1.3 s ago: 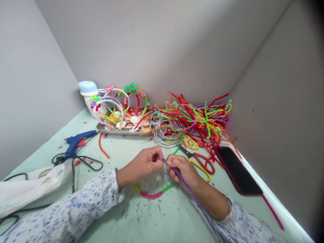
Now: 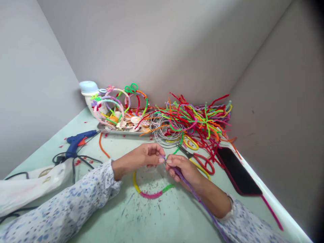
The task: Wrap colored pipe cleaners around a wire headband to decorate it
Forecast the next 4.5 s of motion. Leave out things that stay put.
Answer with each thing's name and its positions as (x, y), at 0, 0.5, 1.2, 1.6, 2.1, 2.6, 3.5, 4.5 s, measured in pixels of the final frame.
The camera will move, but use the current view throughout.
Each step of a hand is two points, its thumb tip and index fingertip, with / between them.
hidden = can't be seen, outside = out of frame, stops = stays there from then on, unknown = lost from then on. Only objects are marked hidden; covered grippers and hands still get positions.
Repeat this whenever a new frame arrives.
purple pipe cleaners: (194, 194) (195, 193) (196, 192) (196, 191) (191, 194) (186, 183) (167, 171) (168, 177)
left hand: (165, 161)/(164, 157) (166, 155)/(163, 157) (166, 154)/(165, 157) (167, 153)/(163, 159) (161, 145)/(158, 151) (176, 170)/(173, 172) (168, 159)/(166, 163) (160, 151)/(160, 154)
right hand: (168, 162)/(168, 167) (169, 162)/(169, 168) (170, 160)/(172, 166) (169, 162)/(171, 167) (167, 160)/(166, 165) (181, 142)/(178, 145) (171, 149)/(170, 153) (171, 151)/(170, 157)

